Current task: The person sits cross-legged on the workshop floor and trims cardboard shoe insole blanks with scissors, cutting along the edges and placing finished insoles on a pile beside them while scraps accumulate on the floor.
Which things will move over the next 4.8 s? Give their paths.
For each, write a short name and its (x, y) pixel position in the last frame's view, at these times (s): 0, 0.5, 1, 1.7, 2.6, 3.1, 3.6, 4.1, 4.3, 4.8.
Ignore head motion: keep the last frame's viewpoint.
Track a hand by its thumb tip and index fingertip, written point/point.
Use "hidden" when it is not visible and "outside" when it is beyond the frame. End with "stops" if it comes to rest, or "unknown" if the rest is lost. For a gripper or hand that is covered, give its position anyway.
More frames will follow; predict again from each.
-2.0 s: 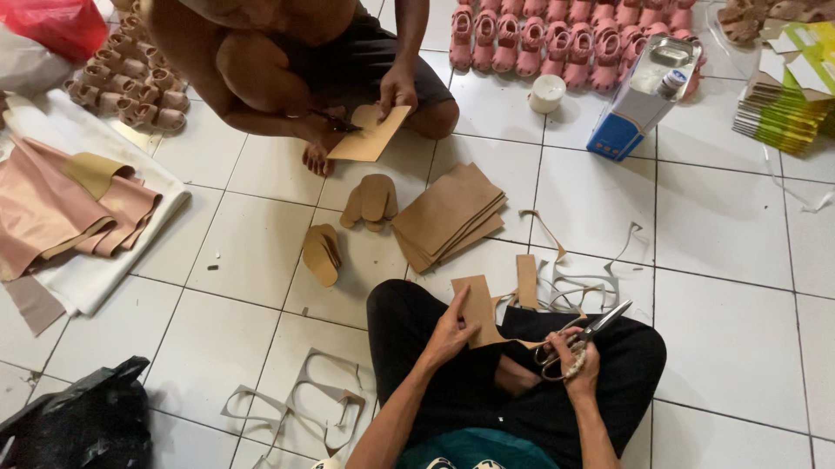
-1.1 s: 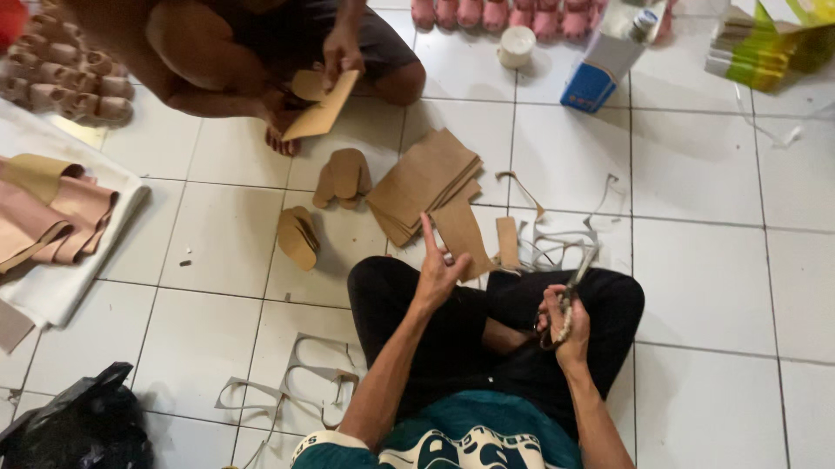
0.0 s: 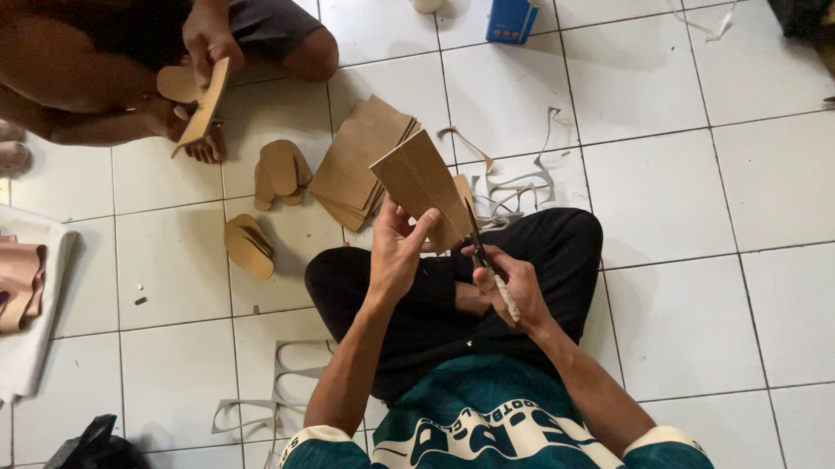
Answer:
scissors with white-wrapped handle: (481, 257) (495, 262) (502, 265) (521, 280) (500, 272) (509, 282) (519, 280) stops
brown cardboard insole blank: (421, 190) (439, 194) (449, 199) (467, 224) (454, 227) (462, 231) (477, 246) (481, 246) (486, 253) (486, 259)
left hand: (434, 214)/(419, 180) (450, 214)/(438, 179) (450, 206)/(433, 169) (470, 231)/(449, 188) (452, 215)/(446, 195) (460, 223)/(451, 201) (476, 234)/(469, 215) (479, 226)/(476, 211) (483, 229)/(482, 219) (485, 232)/(483, 222)
right hand: (472, 271)/(466, 253) (481, 271)/(486, 271) (490, 273)/(496, 281) (499, 276)/(500, 272) (497, 286)/(484, 263) (491, 276)/(489, 253) (495, 272)/(497, 250) (506, 271)/(504, 258) (501, 268)/(500, 250) (509, 269)/(502, 249)

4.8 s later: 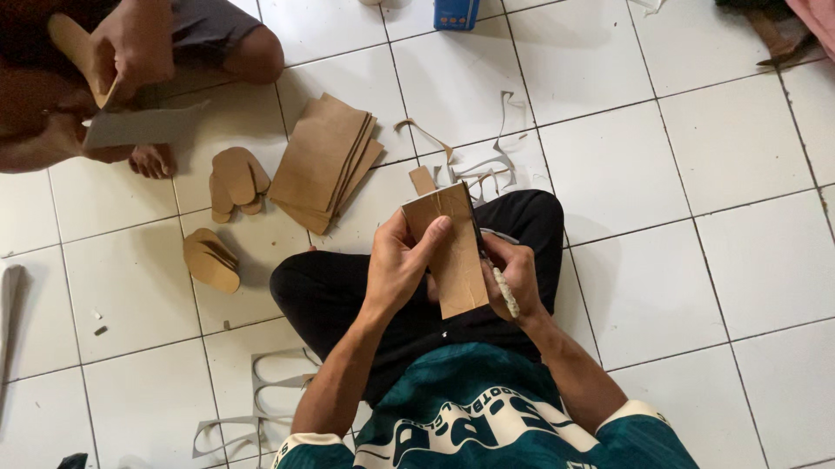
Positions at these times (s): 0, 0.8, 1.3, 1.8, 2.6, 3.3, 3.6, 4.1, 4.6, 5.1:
scissors with white-wrapped handle: (489, 261) (483, 252) (485, 252) (484, 255) (471, 249) (472, 252) (474, 256) (474, 250) (447, 219) (451, 226)
brown cardboard insole blank: (450, 249) (444, 254) (442, 255) (437, 256) (434, 260) (425, 263) (422, 264) (416, 247) (389, 220) (389, 228)
left hand: (446, 222)/(445, 212) (445, 224)/(443, 219) (445, 225)/(439, 222) (442, 226)/(437, 223) (440, 223)/(437, 220) (441, 227)/(429, 229) (443, 229)/(428, 229) (424, 209)/(434, 208) (417, 203)/(394, 174) (421, 217)/(398, 184)
right hand: (475, 256)/(467, 237) (472, 257)/(472, 249) (473, 260)/(473, 255) (476, 262)/(478, 255) (462, 256)/(454, 233) (463, 262)/(459, 250) (466, 266)/(462, 257) (467, 260)/(465, 260) (436, 232)/(435, 225) (437, 234)/(435, 225)

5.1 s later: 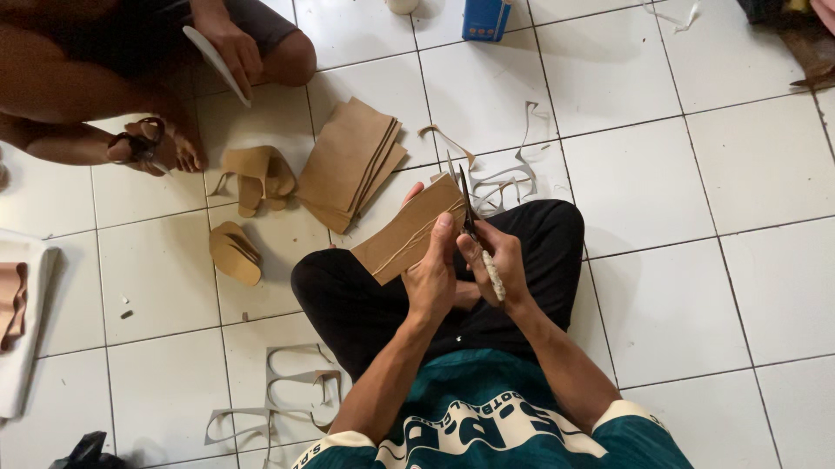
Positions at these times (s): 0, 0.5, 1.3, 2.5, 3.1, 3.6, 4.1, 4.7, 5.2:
scissors with white-wrapped handle: (471, 231) (476, 233) (468, 235) (478, 229) (486, 232) (491, 233) (491, 233) (471, 227) (475, 231)
brown cardboard insole blank: (410, 229) (409, 227) (398, 208) (410, 213) (414, 204) (420, 196) (422, 190) (413, 184) (415, 187)
left hand: (443, 220)/(421, 187) (444, 220)/(427, 182) (428, 206)/(422, 187) (440, 218)/(439, 212) (445, 214)/(445, 202) (451, 213)/(447, 194) (449, 212)/(449, 196) (426, 198)/(409, 176) (434, 206)/(421, 182)
right hand: (457, 237)/(454, 229) (464, 242)/(460, 238) (467, 244)/(450, 229) (467, 240)/(466, 239) (476, 246)/(471, 243) (481, 246)/(478, 246) (485, 251)/(484, 245) (467, 243)/(458, 227) (466, 243)/(466, 243)

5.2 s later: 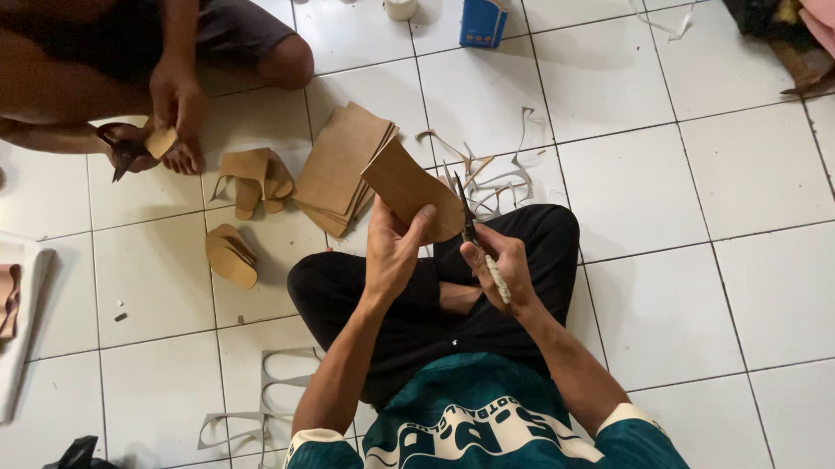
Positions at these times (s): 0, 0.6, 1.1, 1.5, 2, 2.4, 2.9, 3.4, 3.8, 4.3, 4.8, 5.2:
scissors with white-wrapped handle: (471, 234) (478, 240) (480, 242) (477, 240) (478, 240) (487, 245) (473, 246) (485, 253) (493, 258) (497, 259) stops
brown cardboard insole blank: (412, 190) (420, 188) (424, 187) (424, 185) (433, 195) (440, 197) (430, 199) (443, 215) (450, 218) (454, 218) (464, 237) (465, 241)
left hand: (431, 209)/(418, 185) (435, 206)/(425, 183) (438, 208)/(431, 177) (430, 195)/(424, 167) (437, 206)/(432, 176) (445, 206)/(441, 177) (427, 189)/(424, 169) (441, 209)/(438, 190) (447, 210)/(445, 195) (452, 212)/(451, 198) stops
right hand: (462, 247)/(463, 247) (465, 251)/(467, 248) (468, 255)/(472, 250) (468, 251)/(467, 245) (465, 249)/(466, 249) (470, 250)/(481, 257) (471, 258)/(459, 245) (469, 249)/(463, 228) (480, 248)/(469, 241) (476, 249)/(474, 247) (467, 249)/(467, 223) (470, 253)/(469, 232)

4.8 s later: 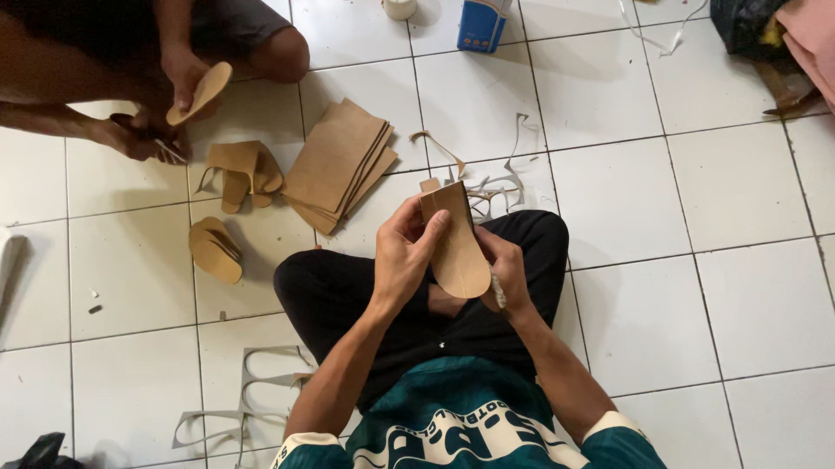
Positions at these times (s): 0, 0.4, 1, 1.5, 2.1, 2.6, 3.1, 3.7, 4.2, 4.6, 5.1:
scissors with white-wrapped handle: (491, 270) (490, 266) (485, 256) (485, 254) (481, 250) (482, 250) (484, 241) (470, 239) (472, 244) (474, 249) (466, 232)
brown cardboard insole blank: (455, 240) (456, 244) (460, 251) (459, 255) (453, 265) (445, 266) (443, 243) (432, 248) (427, 257) (425, 257) (416, 226)
left hand: (447, 217)/(444, 195) (447, 218)/(447, 196) (455, 226)/(455, 207) (455, 229)/(458, 210) (454, 234)/(460, 223) (455, 234)/(460, 216) (433, 219)/(441, 209) (445, 224)/(443, 193) (445, 234)/(443, 203) (444, 234)/(444, 206) (452, 231)/(432, 188)
right hand: (458, 252)/(459, 226) (461, 256)/(461, 235) (466, 252)/(463, 232) (466, 253)/(464, 236) (470, 255)/(466, 239) (474, 259)/(471, 247) (472, 247)/(469, 244) (460, 247)/(458, 231) (461, 252)/(456, 239) (462, 254)/(459, 247) (452, 241)/(451, 228)

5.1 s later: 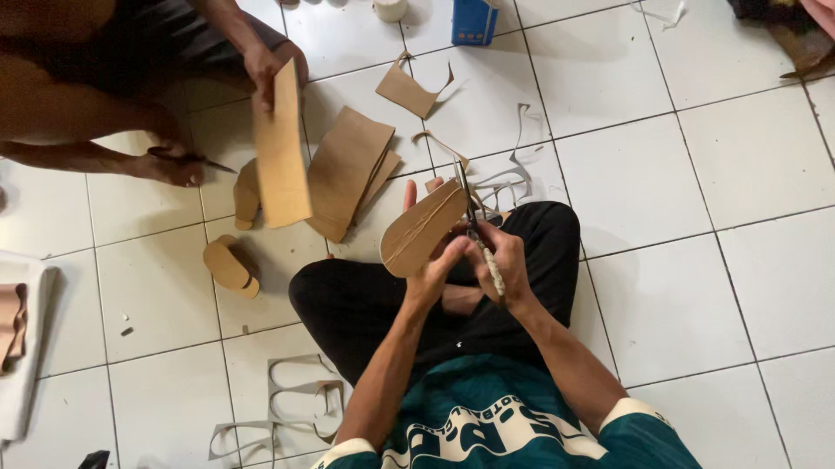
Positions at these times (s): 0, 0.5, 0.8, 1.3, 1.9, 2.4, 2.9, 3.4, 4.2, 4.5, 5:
brown cardboard insole blank: (423, 228) (416, 235) (415, 235) (413, 233) (413, 231) (412, 228) (411, 223) (404, 203) (399, 210) stops
left hand: (459, 230)/(436, 189) (443, 220)/(428, 192) (444, 222)/(429, 190) (444, 221)/(434, 187) (445, 221)/(436, 186) (444, 221)/(437, 187) (444, 222)/(439, 184) (427, 204)/(429, 193) (428, 216)/(427, 203) stops
right hand: (461, 240)/(459, 227) (461, 239)/(457, 232) (463, 240)/(459, 230) (465, 245)/(461, 234) (469, 245)/(466, 244) (471, 247)/(468, 244) (476, 250)/(471, 247) (459, 241)/(450, 229) (451, 242)/(451, 242) (454, 244)/(453, 243) (454, 249)/(455, 248)

